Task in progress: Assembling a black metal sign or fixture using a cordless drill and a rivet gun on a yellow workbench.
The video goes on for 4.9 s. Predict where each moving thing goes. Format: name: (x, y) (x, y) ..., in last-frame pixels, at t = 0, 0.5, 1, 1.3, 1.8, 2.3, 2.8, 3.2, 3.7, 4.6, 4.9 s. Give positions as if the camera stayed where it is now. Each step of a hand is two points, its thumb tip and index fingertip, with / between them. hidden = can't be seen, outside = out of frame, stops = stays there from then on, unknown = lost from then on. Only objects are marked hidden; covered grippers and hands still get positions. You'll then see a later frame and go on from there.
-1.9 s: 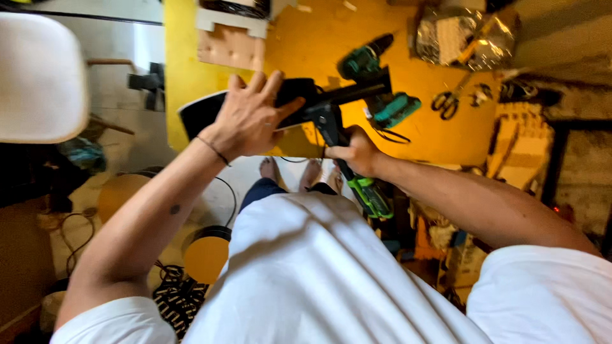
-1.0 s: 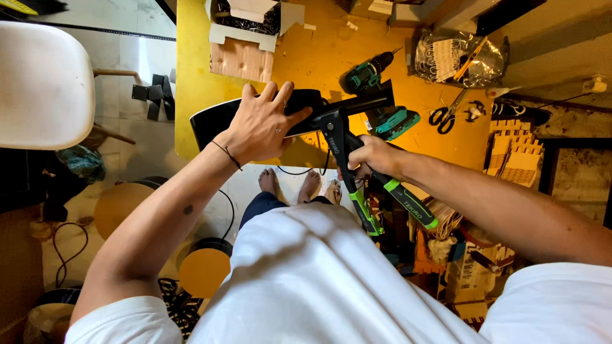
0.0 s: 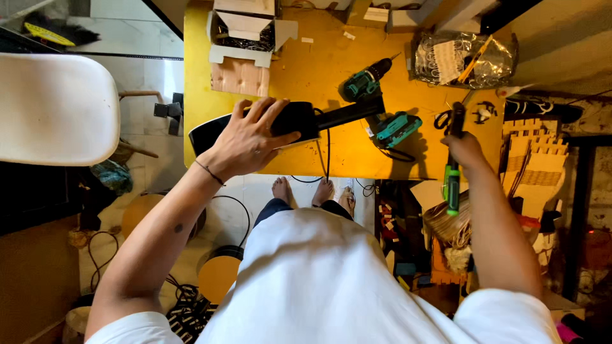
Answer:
round black sign with mounting arm: (273, 124) (279, 127) (286, 125) (280, 125) (261, 131) (256, 133) stops
black and green rivet gun: (454, 153) (446, 136) (447, 133) (429, 113) stops
teal and black cordless drill: (377, 102) (377, 102) (377, 102) (375, 100) (411, 85) (384, 134) (354, 119) (350, 117) stops
left hand: (277, 151)/(297, 137) (272, 151)/(280, 127) (277, 149)/(287, 121) (270, 153)/(286, 125) (262, 157)/(279, 127) stops
right hand: (442, 139)/(453, 136) (423, 120)/(449, 120) (426, 109)/(453, 101) (363, 119)/(375, 81) (401, 87)/(418, 64) (399, 154)/(394, 122) (361, 140)/(354, 123) (360, 138)/(353, 116) (362, 140)/(352, 120) stops

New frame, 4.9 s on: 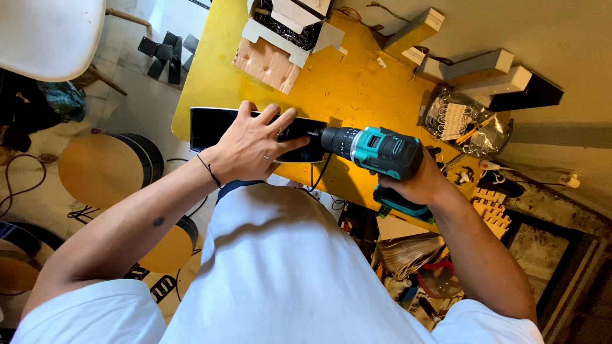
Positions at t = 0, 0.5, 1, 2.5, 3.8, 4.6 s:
round black sign with mounting arm: (277, 136) (278, 135) (278, 135) (276, 135) (296, 138) (291, 140)
teal and black cordless drill: (387, 163) (386, 166) (386, 166) (426, 168) (393, 124) (382, 119)
left hand: (276, 162)/(304, 141) (277, 162)/(306, 142) (276, 163)/(305, 141) (279, 161)/(308, 138) (281, 161)/(309, 116) (285, 167)/(310, 118)
right hand: (379, 177)/(374, 156) (374, 177)/(369, 153) (375, 179)/(372, 156) (419, 188)/(417, 157) (380, 121)/(401, 106) (365, 154)/(366, 154)

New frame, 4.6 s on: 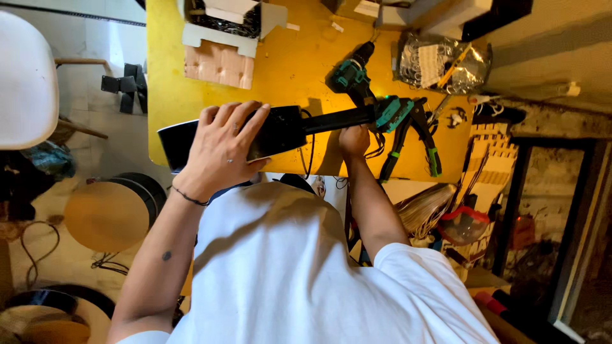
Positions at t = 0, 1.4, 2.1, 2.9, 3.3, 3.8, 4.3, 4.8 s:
round black sign with mounting arm: (258, 134) (227, 137) (224, 139) (230, 136) (233, 137) (230, 135) (231, 137) (241, 139)
thin metal rivet pin: hidden hidden (298, 86) (323, 70) (283, 29) (226, 33) (173, 36) (173, 36)
left hand: (262, 163)/(269, 106) (280, 158)/(277, 94) (274, 159)/(271, 93) (269, 159)/(264, 89) (266, 159)/(263, 100) (262, 162)/(259, 109) (265, 163)/(264, 111) (269, 163)/(270, 111)
right hand: (349, 126)/(350, 126) (305, 109)/(306, 110) (297, 100)/(293, 99) (336, 64)/(337, 63) (279, 38)/(276, 28) (252, 14)/(257, 17) (253, 13)/(258, 21) (258, 9)/(257, 4)

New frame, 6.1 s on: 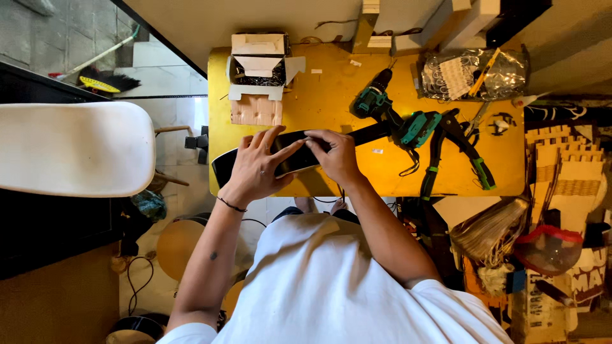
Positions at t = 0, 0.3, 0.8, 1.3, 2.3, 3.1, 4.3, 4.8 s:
round black sign with mounting arm: (285, 155) (298, 153) (303, 152) (297, 153) (278, 158) stops
black and green rivet gun: (451, 145) (451, 145) (458, 151) (469, 158) (345, 176) (350, 173) (355, 170) (345, 172)
left hand: (293, 174)/(300, 142) (294, 176)/(304, 144) (295, 176)/(303, 145) (293, 178)/(302, 144) (283, 180)/(289, 149) (286, 179)/(291, 143) (295, 178)/(288, 118) (293, 179)/(283, 119)
right hand: (307, 137)/(303, 132) (403, 145)/(401, 139) (428, 160)/(471, 137) (457, 158)/(477, 137) (341, 182)/(327, 148) (348, 179)/(333, 154) (347, 173)/(345, 166) (326, 171)/(330, 168)

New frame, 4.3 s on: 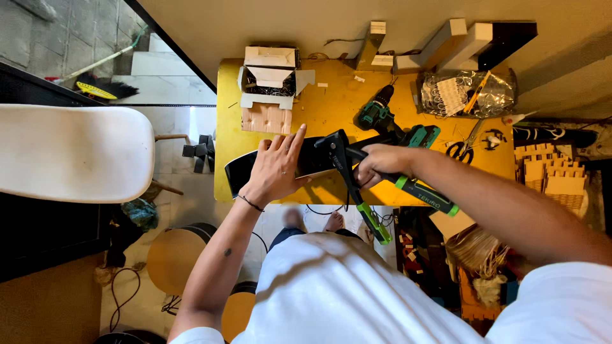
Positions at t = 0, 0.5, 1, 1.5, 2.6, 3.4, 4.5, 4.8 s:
round black sign with mounting arm: (293, 160) (291, 159) (297, 160) (292, 159) (294, 160) (305, 164) (314, 158) (311, 161)
black and green rivet gun: (363, 176) (352, 179) (366, 176) (360, 175) (358, 179) (456, 202) (448, 170) (449, 170)
left hand: (307, 182)/(304, 124) (305, 183)/(300, 125) (310, 183)/(308, 122) (308, 181)/(303, 121) (308, 183)/(293, 123) (308, 185)/(321, 147) (307, 182)/(315, 142) (305, 184)/(312, 148)
right hand: (356, 179)/(353, 172) (335, 177)/(338, 174) (360, 175)/(358, 170) (345, 185)/(344, 176) (340, 181)/(343, 179) (439, 185)/(448, 184) (437, 157)/(467, 160) (391, 167)/(408, 162)

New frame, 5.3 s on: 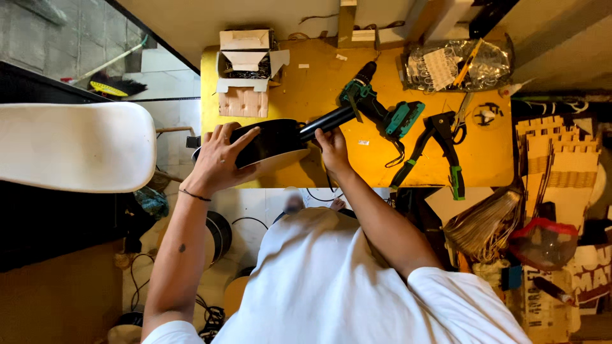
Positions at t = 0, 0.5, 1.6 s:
round black sign with mounting arm: (268, 142) (259, 148) (255, 147)
left hand: (253, 168)/(257, 129) (223, 171)/(216, 131) (246, 119)/(214, 108)
right hand: (318, 128)/(320, 126) (283, 149)/(289, 128) (284, 168)/(293, 152)

